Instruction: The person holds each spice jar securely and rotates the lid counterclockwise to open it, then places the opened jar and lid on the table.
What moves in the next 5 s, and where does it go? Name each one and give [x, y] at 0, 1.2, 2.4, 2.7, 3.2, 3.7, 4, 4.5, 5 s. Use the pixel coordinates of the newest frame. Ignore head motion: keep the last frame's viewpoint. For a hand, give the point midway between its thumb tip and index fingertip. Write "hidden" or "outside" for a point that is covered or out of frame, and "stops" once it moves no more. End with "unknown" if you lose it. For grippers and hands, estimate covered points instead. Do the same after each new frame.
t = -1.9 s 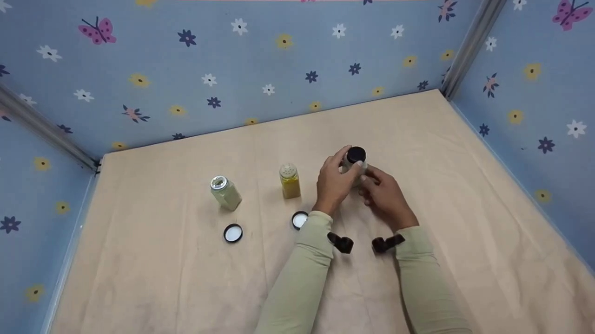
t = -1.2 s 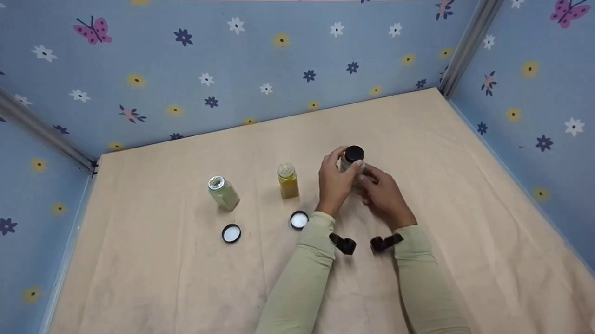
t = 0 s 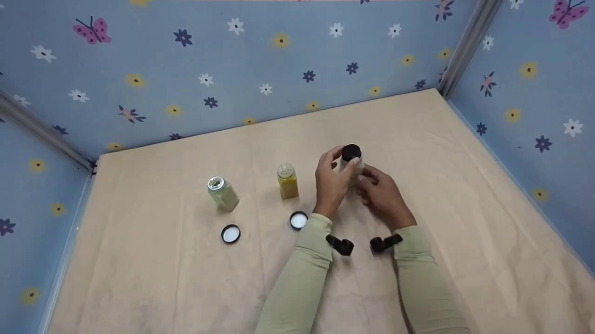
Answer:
black spice jar lid: [351, 153] [345, 166] [338, 182] [339, 188] [336, 191] [338, 195] [339, 197] [342, 204] [343, 207]
left hand: [344, 148] [340, 161] [333, 177] [334, 182] [333, 185] [335, 188] [336, 190] [338, 197] [339, 199]

